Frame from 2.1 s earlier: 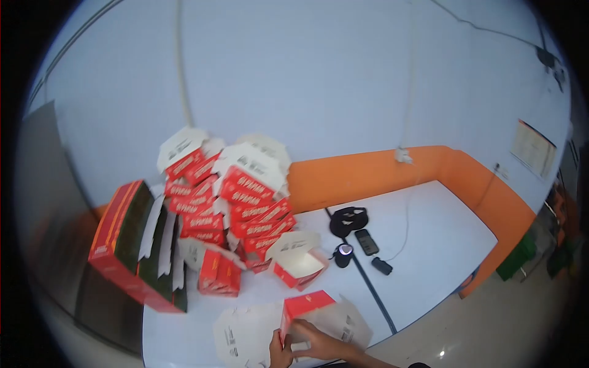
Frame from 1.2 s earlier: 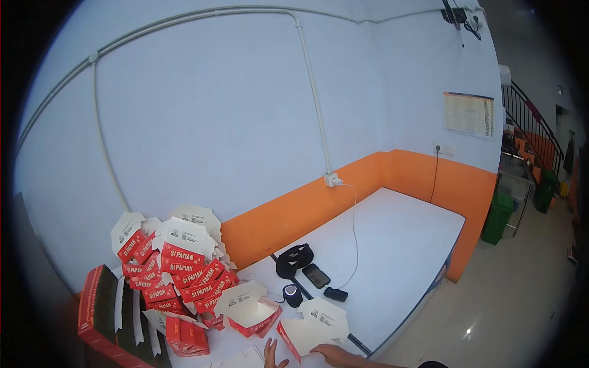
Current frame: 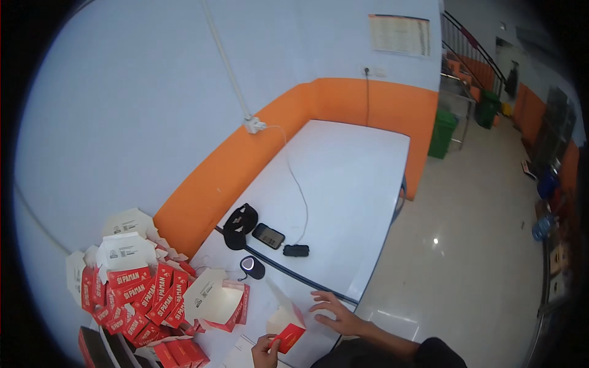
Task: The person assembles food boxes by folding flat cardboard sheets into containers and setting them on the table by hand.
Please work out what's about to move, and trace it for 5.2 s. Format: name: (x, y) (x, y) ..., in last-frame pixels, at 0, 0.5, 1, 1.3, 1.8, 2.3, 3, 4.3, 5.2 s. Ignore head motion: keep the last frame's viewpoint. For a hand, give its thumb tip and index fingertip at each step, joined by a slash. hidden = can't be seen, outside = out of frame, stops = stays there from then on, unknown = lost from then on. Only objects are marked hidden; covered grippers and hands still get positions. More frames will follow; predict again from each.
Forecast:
red and white cardboard food box: (285, 322) (294, 327) (264, 350) (263, 338) (254, 306) stops
red and white cardboard food box: (239, 355) (239, 355) (239, 355) (239, 355) (239, 355) outside outside outside outside
left hand: (279, 340)/(279, 337) (289, 349)/(289, 349) (268, 365)/(268, 363) outside/(270, 354) outside outside outside outside outside
right hand: (317, 318)/(309, 311) (293, 334)/(286, 329) outside/(253, 356) outside/(263, 341) (283, 334)/(274, 311) outside/(272, 367) outside outside outside

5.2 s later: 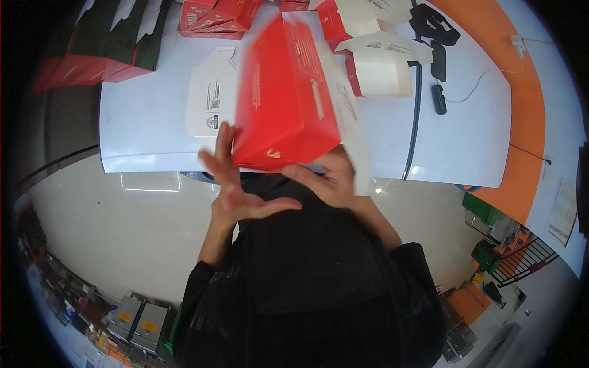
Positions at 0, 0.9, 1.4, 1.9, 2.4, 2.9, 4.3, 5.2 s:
red and white cardboard food box: (290, 101) (291, 105) (298, 111) (261, 122) (291, 130) (288, 120) (387, 71) (387, 71)
red and white cardboard food box: (210, 97) (210, 97) (210, 97) (210, 97) (210, 97) (210, 97) (260, 103) (258, 112)
left hand: (296, 194)/(274, 149) (262, 155)/(250, 117) (281, 142)/(281, 138) (236, 133)/(238, 136) (275, 146)/(275, 147) (293, 151)/(289, 153) (261, 148)/(261, 147) (260, 136)/(259, 141)
right hand: (287, 168)/(284, 154) (300, 142)/(289, 133) (300, 149)/(288, 120) (327, 131)/(327, 115) (310, 142)/(308, 126) (301, 151)/(296, 132) (312, 173)/(308, 134) (294, 141)/(296, 132)

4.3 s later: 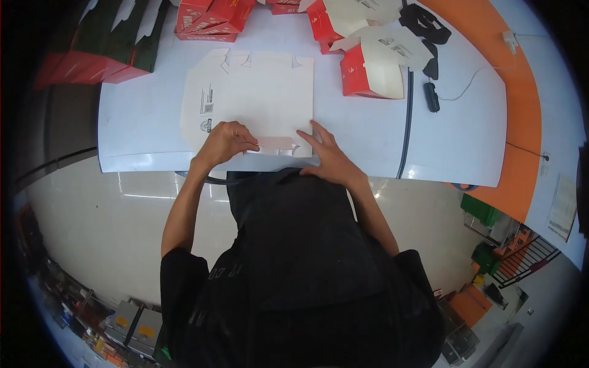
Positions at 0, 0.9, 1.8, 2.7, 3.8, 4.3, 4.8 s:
red and white cardboard food box: (253, 101) (252, 116) (251, 97) (280, 72) (274, 104) (277, 105) (248, 110)
left hand: (254, 145)/(253, 144) (251, 131)/(250, 136) (223, 115)/(225, 91) (257, 146)/(261, 120) (243, 150)/(248, 114) (256, 126)/(259, 115) (225, 123)/(224, 123)
right hand: (304, 170)/(300, 131) (285, 135)/(286, 126) (267, 139)/(267, 129) (265, 126)/(264, 117) (268, 137)/(260, 131) (268, 129)/(263, 116) (285, 123)/(279, 110)

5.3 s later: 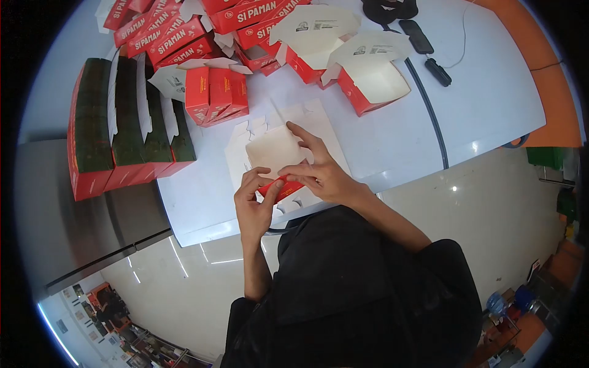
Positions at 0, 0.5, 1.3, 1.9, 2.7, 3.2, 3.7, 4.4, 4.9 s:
red and white cardboard food box: (278, 161) (299, 157) (306, 136) (372, 66) stops
red and white cardboard food box: (241, 152) (241, 152) (241, 152) (241, 152) (196, 222) (178, 249) (195, 223) (195, 243) (198, 259)
left hand: (280, 183)/(278, 182) (292, 175)/(288, 180) (330, 193)/(323, 162) (311, 215)/(297, 180) (286, 199)/(284, 197) (268, 188)/(264, 185) (263, 196)/(261, 188) (283, 187)/(283, 179) (283, 191)/(284, 176)
right hand: (292, 176)/(283, 169) (307, 155)/(307, 148) (316, 190)/(323, 133) (417, 105)/(433, 86) (323, 205)/(309, 176) (296, 207)/(286, 195) (298, 160)/(298, 159) (297, 172)/(297, 161) (301, 180)/(295, 163)

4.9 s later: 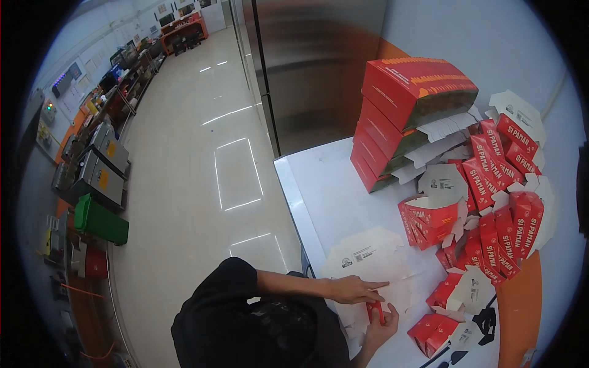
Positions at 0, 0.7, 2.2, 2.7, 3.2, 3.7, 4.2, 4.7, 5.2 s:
red and white cardboard food box: (388, 296) (393, 285) (401, 293) (418, 305) (404, 295) (402, 293) (401, 302) (404, 305) (399, 310)
left hand: (371, 302)/(380, 299) (381, 289)/(381, 291) (385, 269)/(387, 272) (387, 290)/(398, 285) (380, 310)/(383, 311) (376, 318)/(386, 318) (379, 297)/(380, 292) (377, 298)/(384, 297) (374, 313)/(387, 311)
right hand: (374, 310)/(387, 304) (393, 316)/(403, 310) (398, 326)/(415, 327) (381, 323)/(383, 323) (380, 326)/(381, 319) (387, 315)/(384, 310) (388, 309)/(393, 306) (385, 318)/(397, 311) (385, 319)/(398, 308)

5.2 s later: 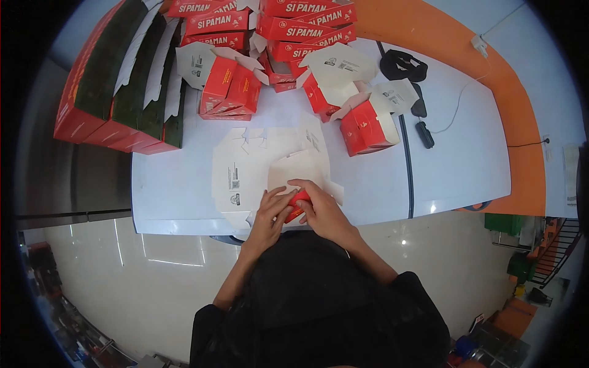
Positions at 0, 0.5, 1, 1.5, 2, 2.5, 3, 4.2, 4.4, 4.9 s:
red and white cardboard food box: (299, 179) (280, 180) (293, 187) (274, 185) (285, 168) (298, 136) (352, 80) stops
red and white cardboard food box: (245, 170) (245, 170) (245, 170) (245, 170) (245, 170) (245, 170) (245, 170) (267, 177) (265, 175) (250, 181)
left hand: (291, 207)/(297, 191) (266, 198)/(268, 196) (277, 213)/(275, 210) (278, 210)/(276, 208) (295, 202)/(294, 194) (295, 208)/(286, 172) (273, 234)/(279, 202) (255, 209)/(261, 207) (255, 207)/(260, 204) (256, 204)/(255, 200)
right hand: (300, 201)/(293, 181) (337, 197)/(343, 166) (291, 186)/(293, 172) (282, 208)/(272, 189) (287, 225)/(300, 159) (314, 187)/(322, 132) (397, 71)/(415, 47) (297, 230)/(284, 206) (297, 230)/(285, 208) (285, 230)/(275, 198)

